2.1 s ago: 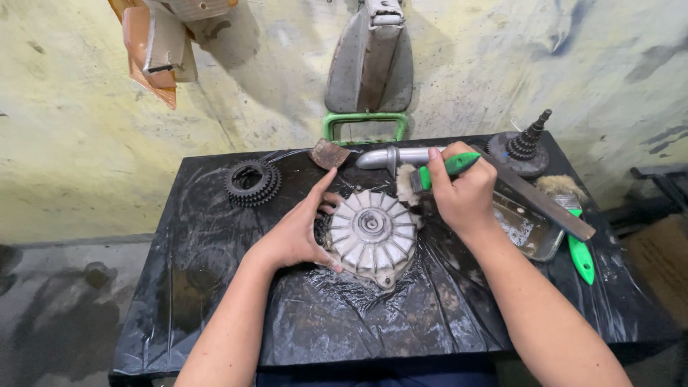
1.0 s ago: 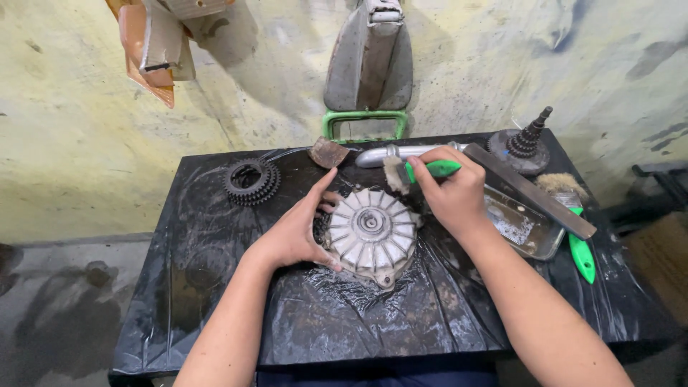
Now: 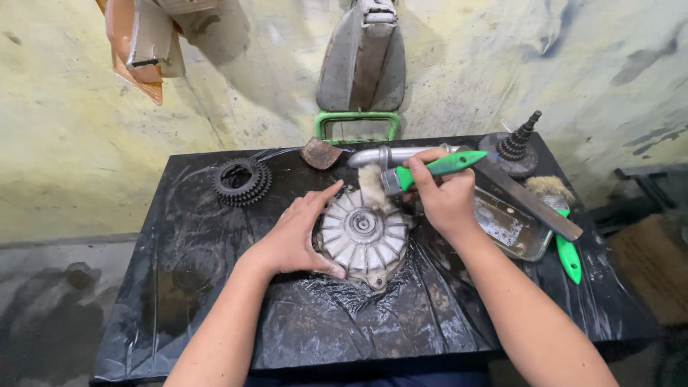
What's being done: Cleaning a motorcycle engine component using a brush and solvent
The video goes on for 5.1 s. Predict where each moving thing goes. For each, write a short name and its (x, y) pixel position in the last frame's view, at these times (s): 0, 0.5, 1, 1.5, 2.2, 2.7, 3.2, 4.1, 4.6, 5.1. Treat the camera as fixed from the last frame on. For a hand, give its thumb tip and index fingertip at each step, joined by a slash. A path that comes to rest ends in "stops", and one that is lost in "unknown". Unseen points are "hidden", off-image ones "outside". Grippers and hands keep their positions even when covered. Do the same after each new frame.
green-handled paintbrush: (419, 172) (412, 183) (397, 195) (405, 197) (393, 206) (406, 176) (398, 211) (402, 194) (393, 219) (382, 228)
right hand: (413, 158)/(408, 163) (400, 172)/(398, 180) (381, 190)/(383, 200) (390, 187)/(391, 199) (374, 200)/(378, 211) (394, 170)/(393, 173) (377, 207)/(383, 219) (387, 189)/(385, 198) (375, 215)/(382, 227) (363, 226)/(369, 238)

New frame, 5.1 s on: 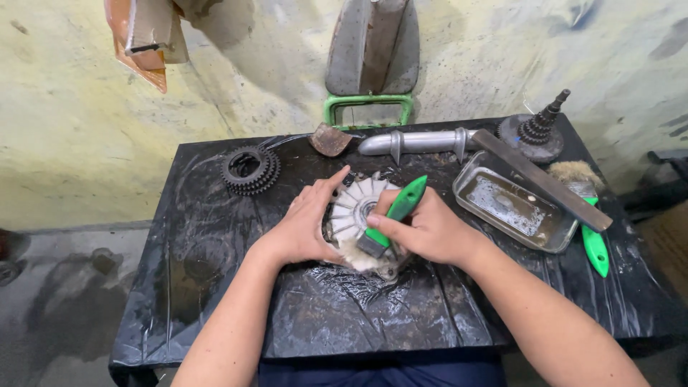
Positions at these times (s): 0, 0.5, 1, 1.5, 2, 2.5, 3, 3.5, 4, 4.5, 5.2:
round ribbed metal engine cover: (371, 223) (373, 222) (374, 222) (374, 221) (374, 221) (371, 206) (374, 202) (367, 199) (363, 198) stops
green-handled paintbrush: (390, 220) (416, 189) (437, 170) (422, 186) (422, 196) (434, 164) (424, 146) (424, 148) (411, 163) (413, 156) (393, 174)
left hand: (349, 267)/(350, 165) (350, 270)/(350, 167) (349, 270)/(349, 167) (349, 269)/(350, 166) (347, 267)/(351, 165) (332, 226)/(322, 146) (367, 268)/(368, 178) (356, 249)/(352, 153) (354, 247)/(353, 178) (358, 249)/(355, 187) (357, 246)/(331, 153)
right hand: (370, 218)/(377, 231) (402, 185)/(414, 198) (422, 158)/(427, 169) (404, 180)/(409, 194) (402, 193)/(406, 207) (424, 152)/(422, 164) (416, 156)/(416, 145) (413, 155)/(422, 142) (395, 167)/(405, 159) (397, 159)/(408, 151) (377, 176)/(385, 170)

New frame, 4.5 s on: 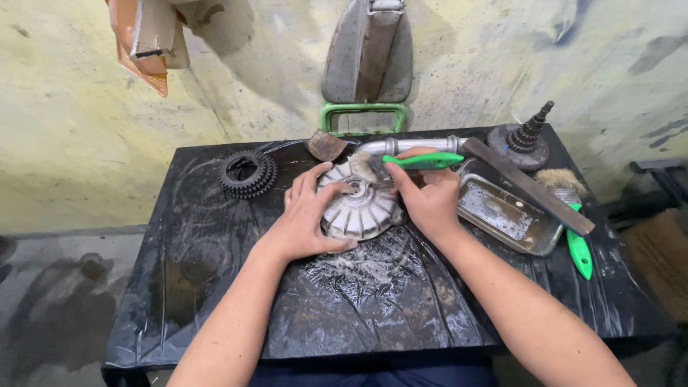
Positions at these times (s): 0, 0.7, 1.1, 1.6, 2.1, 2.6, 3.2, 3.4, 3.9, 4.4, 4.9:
green-handled paintbrush: (406, 162) (387, 179) (371, 195) (387, 189) (371, 210) (377, 204) (387, 201) (394, 187) (415, 179) (416, 173) (401, 193)
left hand: (352, 252)/(350, 191) (351, 249)/(327, 158) (352, 250)/(320, 155) (354, 252)/(321, 154) (352, 258)/(323, 155) (352, 257)/(325, 156) (353, 259)/(328, 158) (348, 249)/(330, 158) stops
right hand: (391, 165)/(401, 158) (372, 181)/(379, 175) (354, 195)/(361, 190) (370, 187)/(378, 188) (352, 210)/(358, 209) (362, 206)/(364, 203) (373, 204)/(378, 203) (379, 189)/(380, 185) (399, 172)/(406, 181) (402, 168)/(409, 174) (385, 196)/(392, 197)

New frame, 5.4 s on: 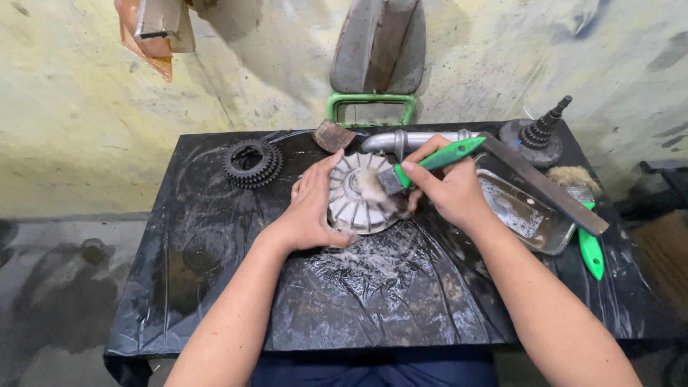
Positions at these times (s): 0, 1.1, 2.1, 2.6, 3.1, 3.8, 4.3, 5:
green-handled paintbrush: (421, 167) (382, 206) (381, 196) (386, 194) (398, 194) (364, 208) (377, 188) (366, 201)
left hand: (352, 243)/(342, 152) (367, 244)/(325, 144) (344, 233)/(324, 143) (345, 233)/(324, 143) (343, 233)/(324, 143) (345, 229)/(321, 141) stops
right hand: (407, 164)/(411, 166) (362, 208)/(360, 203) (361, 196)/(358, 190) (365, 190)/(371, 184) (377, 183)/(381, 193) (348, 210)/(345, 202) (363, 185)/(359, 180) (353, 198)/(348, 194)

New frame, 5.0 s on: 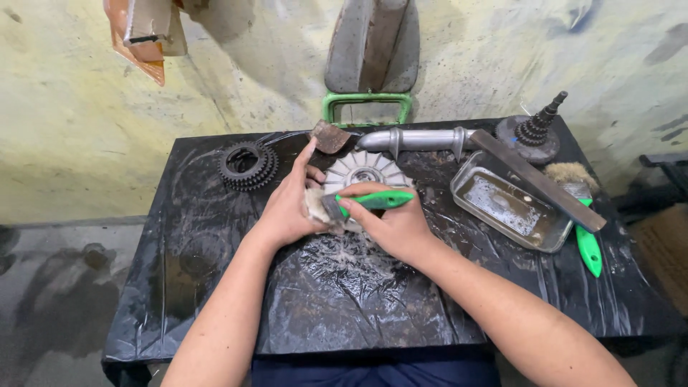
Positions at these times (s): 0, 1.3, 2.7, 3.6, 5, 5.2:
green-handled paintbrush: (359, 203) (369, 201) (375, 187) (419, 161) (416, 163) (478, 142)
left hand: (337, 232)/(312, 141) (364, 236)/(329, 153) (363, 240)/(314, 146) (362, 237)/(307, 131) (364, 248)/(355, 159) (363, 244)/(363, 177)
right hand: (346, 201)/(341, 196) (351, 193)/(357, 203) (358, 181)/(355, 176) (404, 150)/(407, 160) (399, 161)/(397, 169) (463, 126)/(459, 143)

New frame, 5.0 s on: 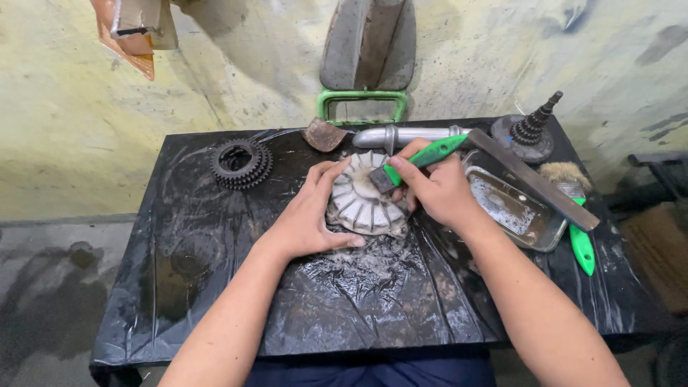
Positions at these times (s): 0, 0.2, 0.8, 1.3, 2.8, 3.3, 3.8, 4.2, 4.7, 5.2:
green-handled paintbrush: (413, 162) (475, 141) (477, 154) (493, 145) (400, 196) (393, 199) (385, 202) (410, 182) stops
left hand: (361, 247)/(350, 158) (359, 243)/(359, 176) (386, 242)/(369, 183) (380, 251)/(357, 190) (330, 200)/(330, 209) (339, 199)/(336, 212) (336, 191)/(325, 212) (328, 186)/(324, 211) (330, 188)/(327, 199) (329, 186)/(327, 176)
right hand: (395, 159)/(393, 168) (459, 125)/(455, 142) (462, 153)/(471, 172) (484, 133)/(494, 134) (379, 202)/(380, 205) (374, 204)/(375, 209) (363, 204)/(364, 211) (395, 171)/(407, 189) stops

